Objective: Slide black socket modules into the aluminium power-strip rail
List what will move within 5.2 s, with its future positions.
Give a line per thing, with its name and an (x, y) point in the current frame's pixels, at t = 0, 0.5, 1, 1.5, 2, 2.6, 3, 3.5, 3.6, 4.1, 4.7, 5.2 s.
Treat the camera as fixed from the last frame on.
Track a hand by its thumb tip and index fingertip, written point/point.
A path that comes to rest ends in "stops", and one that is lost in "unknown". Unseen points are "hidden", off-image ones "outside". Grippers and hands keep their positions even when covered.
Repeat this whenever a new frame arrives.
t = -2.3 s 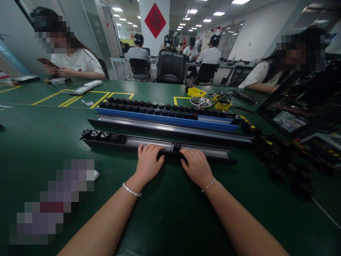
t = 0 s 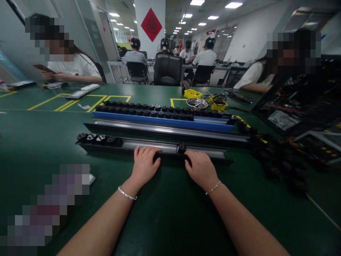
black socket module: (181, 149) (183, 148) (187, 148) (187, 148) (189, 148) (191, 148) (192, 149) (194, 149) (194, 149) (195, 149) (198, 149) (198, 149)
right hand: (187, 160)/(184, 155) (190, 159)/(187, 156) (191, 158)/(189, 154) (192, 158)/(191, 155) (194, 158)/(193, 155) (195, 157)/(195, 155) (196, 158)/(196, 155) (196, 157)/(197, 155) (197, 157)/(197, 155) (198, 157)/(199, 155) (199, 157)/(201, 155) (195, 150)/(199, 143)

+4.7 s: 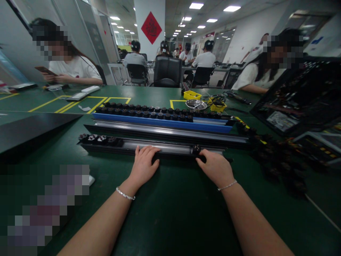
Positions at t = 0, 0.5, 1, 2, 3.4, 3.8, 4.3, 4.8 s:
black socket module: (197, 150) (197, 150) (202, 151) (207, 151) (208, 151) stops
right hand: (198, 158)/(200, 156) (194, 151)/(198, 144) (198, 151)/(201, 145) (203, 151)/(205, 146) (204, 151)/(207, 147) stops

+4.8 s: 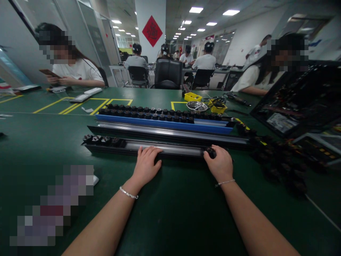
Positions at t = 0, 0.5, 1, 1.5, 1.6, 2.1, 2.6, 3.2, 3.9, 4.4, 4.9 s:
black socket module: (211, 152) (212, 152) (213, 152) (214, 152) (215, 152) (216, 152) (217, 153) (219, 153) (220, 152) stops
right hand: (206, 152)/(209, 149) (208, 152)/(210, 150) (209, 152)/(211, 150) (210, 152)/(211, 150) (210, 152)/(212, 150) (211, 153)/(213, 150) (212, 152)/(215, 151) (213, 153)/(216, 151) (215, 153)/(218, 151) (216, 153)/(219, 151) (217, 152)/(221, 147)

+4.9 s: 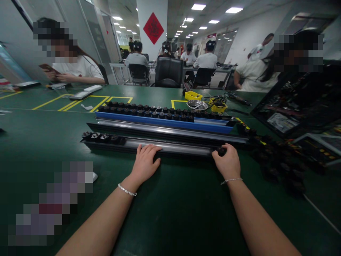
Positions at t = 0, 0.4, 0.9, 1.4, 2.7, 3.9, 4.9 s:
black socket module: (222, 151) (223, 150) (224, 150) (225, 150) (228, 152) (233, 153) (234, 152)
right hand: (216, 151)/(221, 146) (217, 150)/(223, 144) (218, 151)/(223, 144) (220, 151)/(224, 144) (221, 151)/(226, 147) (226, 152)/(228, 148) (228, 152)/(229, 148)

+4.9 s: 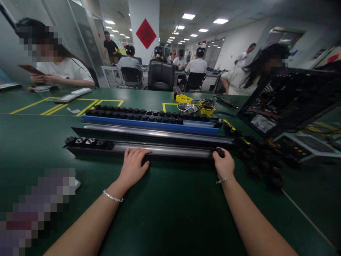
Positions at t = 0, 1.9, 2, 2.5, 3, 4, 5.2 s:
black socket module: (220, 152) (263, 154) (262, 153) (278, 175) stops
black socket module: (109, 145) (103, 144) (101, 143) (102, 144) (103, 144) (108, 145) (112, 145)
left hand: (147, 161)/(150, 152) (108, 143)/(96, 139) (107, 143)/(97, 139) (106, 144)/(99, 140) (108, 144)/(99, 139) (112, 144)/(103, 141) (116, 145)/(108, 142)
right hand: (215, 153)/(217, 149) (254, 153)/(259, 150) (253, 152)/(260, 148) (200, 151)/(202, 142) (195, 154)/(194, 146) stops

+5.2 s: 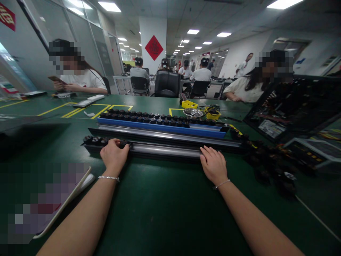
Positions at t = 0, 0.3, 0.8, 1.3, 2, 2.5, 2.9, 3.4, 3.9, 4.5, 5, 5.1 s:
black socket module: (123, 144) (126, 144) (127, 144) (129, 145) (131, 145) (133, 145) (134, 145) (136, 145) (137, 146) (140, 146) stops
left hand: (127, 144)/(120, 141) (129, 145)/(122, 141) (131, 145)/(123, 141) (132, 145)/(125, 142) (134, 145)/(126, 142) (136, 146)/(129, 142) (136, 146)/(129, 142) (137, 146)/(134, 141) (138, 146)/(135, 141) (141, 147)/(138, 142) stops

